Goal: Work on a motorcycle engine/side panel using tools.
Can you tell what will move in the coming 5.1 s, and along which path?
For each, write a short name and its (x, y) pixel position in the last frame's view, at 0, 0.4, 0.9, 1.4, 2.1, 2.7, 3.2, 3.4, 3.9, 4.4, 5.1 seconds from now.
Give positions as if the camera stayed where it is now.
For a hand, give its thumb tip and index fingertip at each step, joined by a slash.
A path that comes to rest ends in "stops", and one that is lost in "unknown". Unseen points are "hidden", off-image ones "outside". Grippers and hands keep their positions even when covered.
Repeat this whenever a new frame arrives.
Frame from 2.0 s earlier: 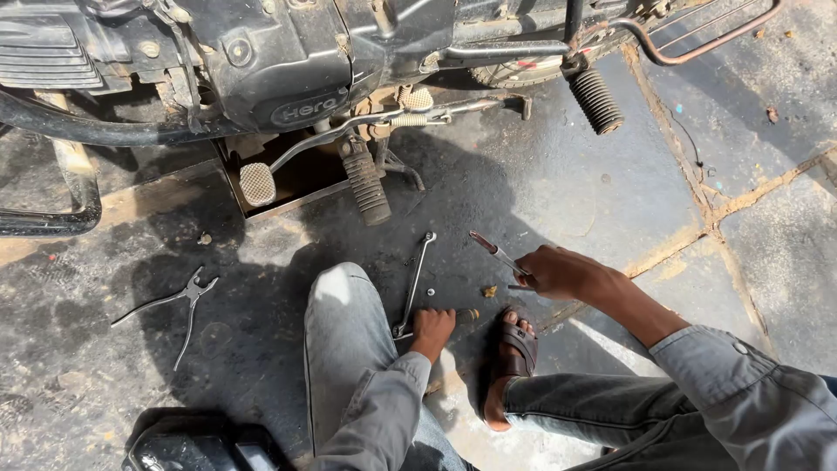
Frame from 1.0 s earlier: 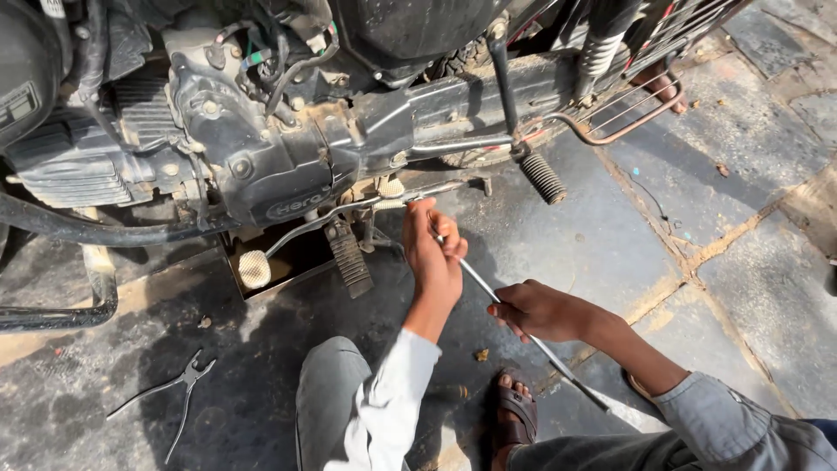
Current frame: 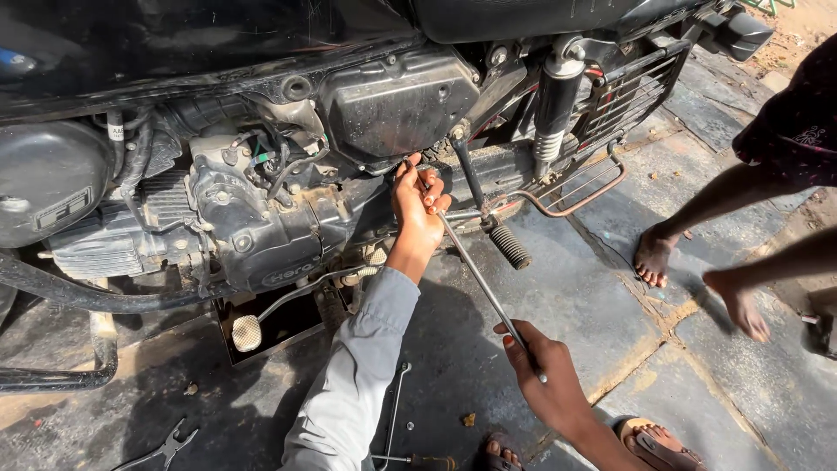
T-handle socket wrench: (484, 284) (483, 283) (486, 278) (486, 280) (569, 236) (570, 221) (575, 212) (581, 223) (511, 231) (520, 204) (477, 239)
left hand: (411, 168)/(419, 155) (409, 166)/(419, 154) (411, 167)/(417, 157) (418, 167)/(432, 160) (492, 108)/(502, 97) (493, 105)/(501, 92) (499, 104)/(509, 96) (486, 109)/(501, 101) (429, 104)/(442, 106) (435, 95)/(450, 108) (408, 114)/(431, 125)
right hand: (509, 340)/(498, 332) (510, 342)/(497, 335) (521, 329)/(497, 328) (528, 350)/(521, 328) (588, 296)/(578, 289) (602, 290)/(583, 287) (617, 297)/(614, 268) (624, 310)/(618, 286) (548, 304)/(542, 292) (583, 280)/(560, 282) (535, 338)/(535, 309)

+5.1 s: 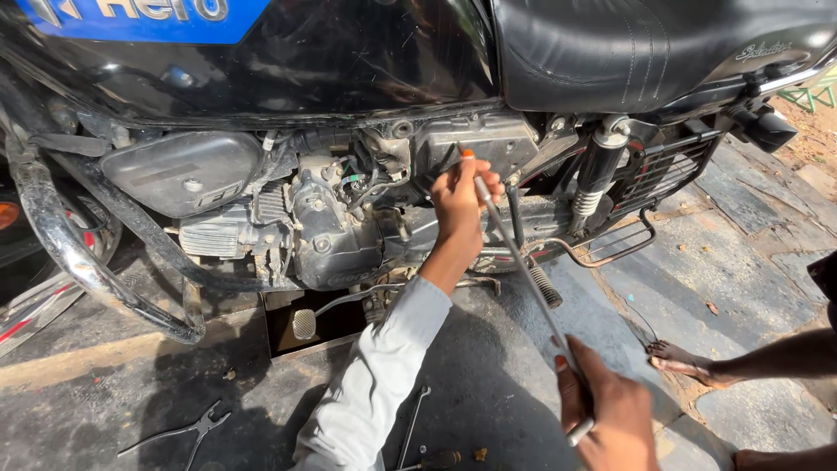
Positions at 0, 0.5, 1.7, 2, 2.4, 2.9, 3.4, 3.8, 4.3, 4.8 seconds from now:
T-handle socket wrench: (522, 266) (500, 289) (498, 296) (485, 334) (468, 424) outside outside stops
black and yellow screwdriver: (433, 461) (433, 461) (433, 461) (433, 461) outside outside (515, 428) (538, 435) (587, 367) (587, 368)
left hand: (470, 156)/(488, 168) (419, 170)/(433, 181) (417, 165)/(437, 173) (407, 176)/(422, 189) (425, 359)/(434, 372) (367, 430)/(349, 428) (510, 442)/(485, 439) (518, 447)/(493, 438) (450, 287)/(483, 324) (466, 292)/(501, 332)
right hand: (562, 361)/(564, 336) (504, 359)/(504, 340) (526, 398)/(509, 319) (520, 431)/(490, 353) (487, 433)/(482, 425) outside (525, 451)/(532, 439) (547, 461)/(557, 440) (582, 400)/(576, 379) (569, 395)/(579, 372)

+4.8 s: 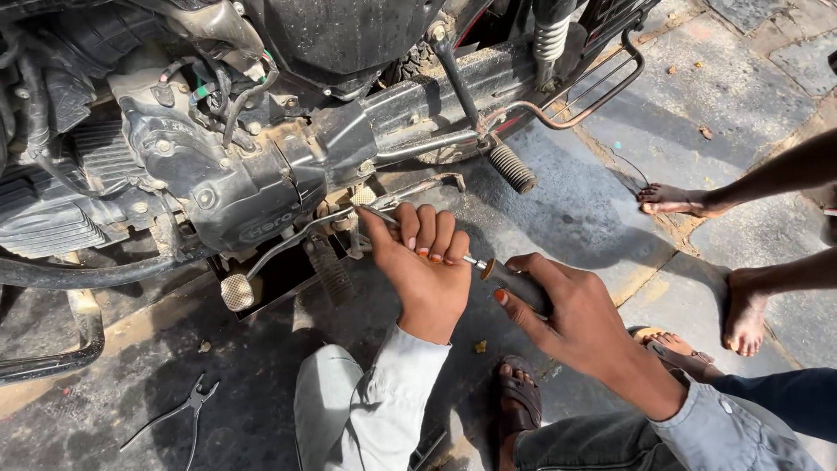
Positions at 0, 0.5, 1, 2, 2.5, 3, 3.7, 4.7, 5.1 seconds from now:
black and yellow screwdriver: (500, 275) (485, 290) (462, 271) (390, 174) (392, 174) (390, 173) (389, 181) (388, 168) (389, 175)
left hand: (357, 207)/(409, 245) (374, 206)/(420, 246) (355, 190)/(382, 206) (342, 101)/(359, 96) (339, 97)/(357, 103) (340, 97)/(356, 99) (345, 96)/(347, 98) (344, 99)/(347, 102) (337, 98)/(341, 98)
right hand: (501, 299)/(511, 269) (497, 288)/(483, 307) (461, 279)/(472, 278) (397, 193)/(397, 190) (406, 175)/(399, 182) (412, 177)/(395, 181) (405, 164)/(386, 179) (389, 198)/(416, 163) (401, 185)/(409, 185)

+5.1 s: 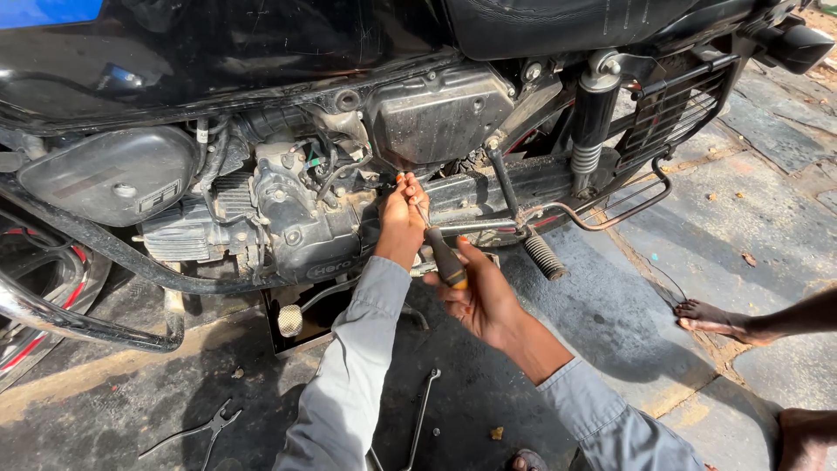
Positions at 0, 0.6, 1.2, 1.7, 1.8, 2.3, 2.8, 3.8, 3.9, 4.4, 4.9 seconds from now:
black and yellow screwdriver: (437, 242) (444, 238) (444, 240) (445, 239) (452, 241) (474, 243) (498, 231) (509, 223) stops
small metal screw: hidden hidden (402, 164) (400, 171) (400, 173) (398, 178) stops
right hand: (447, 251)/(452, 252) (436, 256)/(464, 233) (448, 249)/(445, 258) (443, 253)/(456, 246) (451, 255)/(463, 250) (474, 257)/(486, 249) (495, 250)/(506, 241) (510, 240)/(518, 236) stops

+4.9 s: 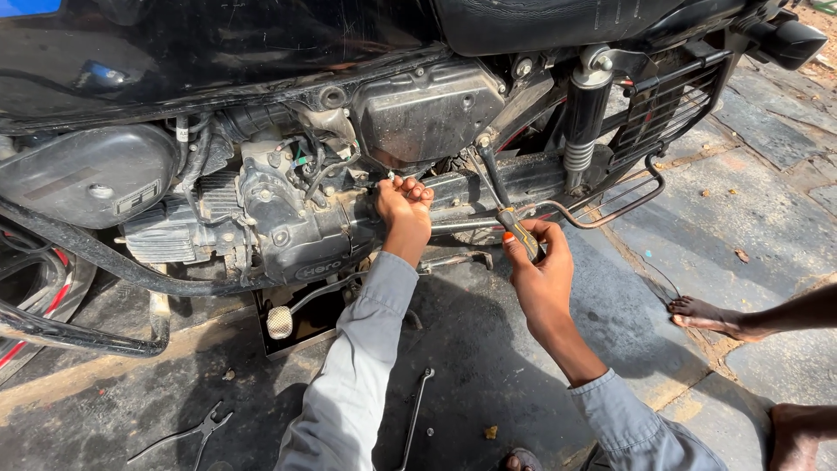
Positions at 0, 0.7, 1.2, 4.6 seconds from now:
black and yellow screwdriver: (509, 220) (504, 226) (486, 222) (472, 226)
small metal screw: (391, 175) (420, 294) (456, 441) (456, 441)
left hand: (389, 178)/(397, 184) (447, 358)/(449, 365) (446, 219)/(450, 218) (441, 170)/(451, 170)
right hand: (508, 237)/(518, 232) (508, 239)/(520, 235) (488, 237)/(498, 229) (470, 239)/(493, 219)

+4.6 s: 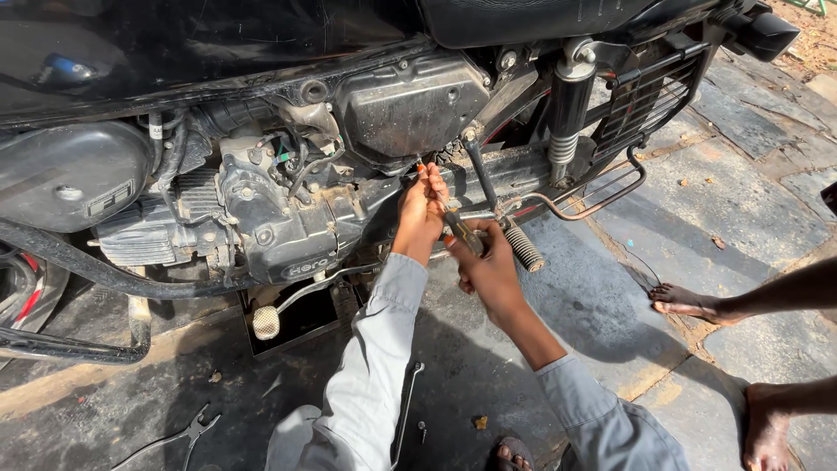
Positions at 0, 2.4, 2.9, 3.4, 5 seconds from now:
right hand: (449, 235)/(471, 216) (457, 239)/(473, 224) (474, 236)/(464, 237) (471, 245)/(456, 253) (461, 238)/(481, 215)

